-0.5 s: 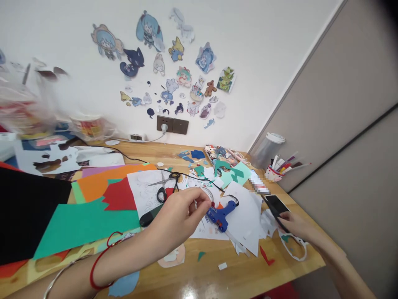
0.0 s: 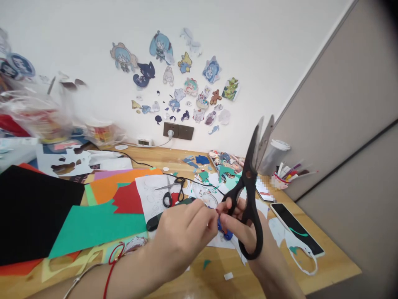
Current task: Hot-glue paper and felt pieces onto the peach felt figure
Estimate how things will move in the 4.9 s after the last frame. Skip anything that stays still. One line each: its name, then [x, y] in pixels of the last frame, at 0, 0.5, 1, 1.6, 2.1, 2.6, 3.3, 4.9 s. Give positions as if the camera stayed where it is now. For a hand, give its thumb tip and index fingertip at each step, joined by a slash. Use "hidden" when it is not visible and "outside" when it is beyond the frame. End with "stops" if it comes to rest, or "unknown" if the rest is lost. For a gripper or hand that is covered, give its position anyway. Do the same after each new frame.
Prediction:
large black scissors: [249, 181] [266, 184] [256, 187] [254, 185] [253, 199] [255, 201] [268, 199] hidden
tiny red felt piece: [218, 212] [220, 215] [215, 216] [214, 213] [225, 223] [224, 226] [219, 217] [217, 208]
left hand: [208, 213]/[209, 221] [213, 216]/[213, 220] [212, 211]/[211, 219] [217, 209]/[216, 217] [199, 236]/[203, 242] [213, 230]/[215, 234] [217, 215]/[215, 220] [213, 207]/[213, 214]
right hand: [219, 214]/[226, 209] [221, 213]/[231, 210] [216, 215]/[227, 214] [216, 206]/[226, 205] [226, 220]/[234, 220] [227, 223]/[235, 224] [222, 215]/[233, 214] unknown

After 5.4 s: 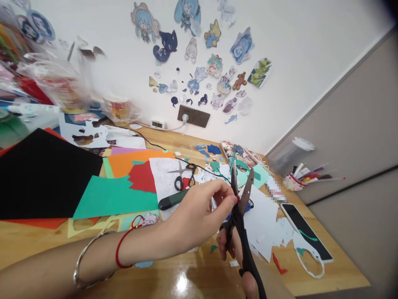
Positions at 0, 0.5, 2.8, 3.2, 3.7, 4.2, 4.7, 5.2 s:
large black scissors: [238, 218] hidden [238, 224] [239, 224] [269, 219] [287, 230] stops
tiny red felt piece: [238, 199] [238, 200] [238, 205] [237, 205] [234, 208] [232, 205] [232, 202] [229, 195]
left hand: [233, 198]/[231, 207] [235, 198]/[232, 208] [236, 204]/[232, 213] [236, 203]/[233, 213] [234, 207]/[232, 215] [231, 203]/[231, 211] [229, 202]/[234, 205] [231, 193]/[229, 197]

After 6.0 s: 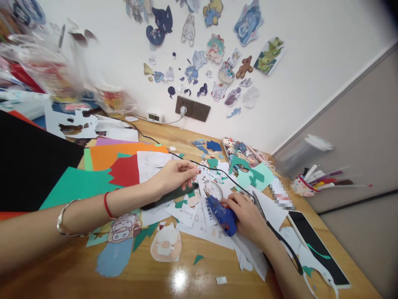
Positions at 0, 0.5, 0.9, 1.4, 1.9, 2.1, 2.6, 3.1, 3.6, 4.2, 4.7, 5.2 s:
blue hot glue gun: [223, 215] [263, 208] [261, 209] [260, 212] [262, 213] [262, 213] [261, 213] [271, 211] [259, 215] [237, 206] [234, 220] [234, 220]
tiny red felt piece: [199, 171] [215, 181] [220, 182] [219, 184] [219, 183] [219, 184] [219, 184] [218, 184] [219, 187] [212, 184] [210, 188] [203, 180]
left hand: [201, 171]/[198, 176] [216, 180]/[213, 185] [221, 180]/[218, 185] [219, 181]/[215, 187] [219, 182]/[216, 188] [219, 182]/[216, 188] [220, 181]/[216, 187] [218, 182]/[215, 188] [220, 185]/[217, 190] [213, 182]/[209, 188] [213, 185]/[206, 189] [204, 180]/[196, 185]
right hand: [233, 212]/[221, 203] [257, 214]/[245, 208] [258, 218]/[247, 213] [254, 220]/[247, 215] [253, 217]/[249, 216] [253, 216]/[250, 218] [251, 220]/[252, 221] [266, 220]/[253, 213] [254, 226]/[247, 215] [245, 209]/[238, 199] [240, 193]/[231, 186] [203, 181]/[206, 186]

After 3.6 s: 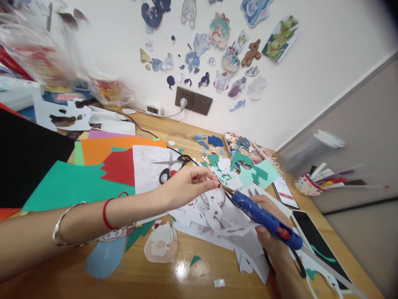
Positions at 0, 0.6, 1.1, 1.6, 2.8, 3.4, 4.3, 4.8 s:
blue hot glue gun: [264, 218] [239, 206] [235, 220] stops
tiny red felt piece: [219, 185] [212, 182] [209, 187] [201, 179] [177, 214] [172, 213] [171, 213] [169, 214]
peach felt figure: [161, 243] [161, 243] [161, 243] [161, 243] [164, 225] stops
left hand: [220, 183]/[217, 189] [212, 180]/[208, 186] [212, 184]/[205, 188] [202, 179]/[193, 184] [168, 229]/[163, 198] [167, 228]/[163, 196] [167, 227]/[162, 199] [167, 227]/[162, 201]
right hand: [257, 230]/[250, 217] [247, 208]/[239, 198] [243, 193]/[232, 185] [200, 180]/[204, 185] [179, 213]/[181, 218] [175, 211]/[175, 217] [174, 212]/[173, 217] [179, 206]/[175, 208]

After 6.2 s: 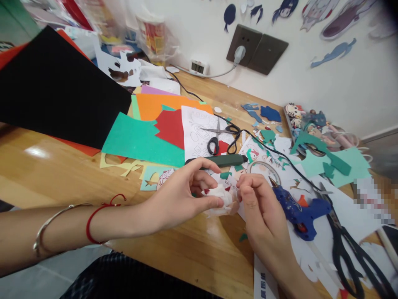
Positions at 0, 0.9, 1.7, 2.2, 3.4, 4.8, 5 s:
tiny red felt piece: [228, 189] [226, 189] [228, 192] [229, 197] [231, 203] hidden hidden
left hand: [227, 203]/[219, 175] [225, 201]/[219, 176] [226, 206]/[220, 179] [227, 209]/[222, 183] [223, 206]/[224, 203] [216, 208]/[224, 210] [215, 215]/[223, 220]
right hand: [244, 186]/[238, 195] [234, 194]/[232, 193] [258, 184]/[256, 168] [234, 197]/[234, 199] [238, 207]/[242, 197] [254, 199]/[253, 203] [300, 178]/[312, 165]

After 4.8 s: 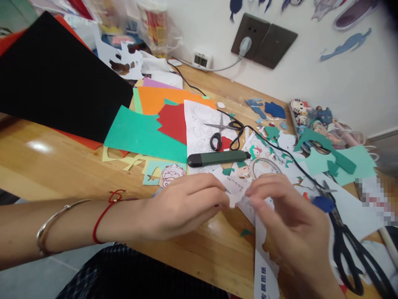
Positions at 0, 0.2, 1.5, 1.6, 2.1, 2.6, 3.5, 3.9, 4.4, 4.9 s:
tiny red felt piece: hidden hidden [231, 197] [233, 199] [234, 188] [234, 177] [244, 182] [242, 182] [244, 177] [242, 174]
peach felt figure: [233, 193] [230, 197] [224, 207] [225, 202] [227, 208] [220, 188] [231, 192] [229, 192] [230, 187] [230, 185]
left hand: [219, 204]/[228, 205] [218, 210]/[227, 215] [234, 210]/[231, 191] [231, 209]/[232, 196] [218, 246]/[219, 248] [228, 182]/[214, 171] [230, 189]/[226, 181] [231, 200]/[230, 186] [230, 192]/[234, 178] [233, 185]/[232, 181]
right hand: [258, 195]/[258, 199] [307, 175]/[320, 162] [234, 198]/[235, 203] [239, 198]/[240, 204] [252, 193]/[252, 199] [236, 198]/[225, 180] [248, 180]/[241, 182] [244, 181]/[243, 187] [240, 186]/[236, 179] [238, 191]/[235, 175]

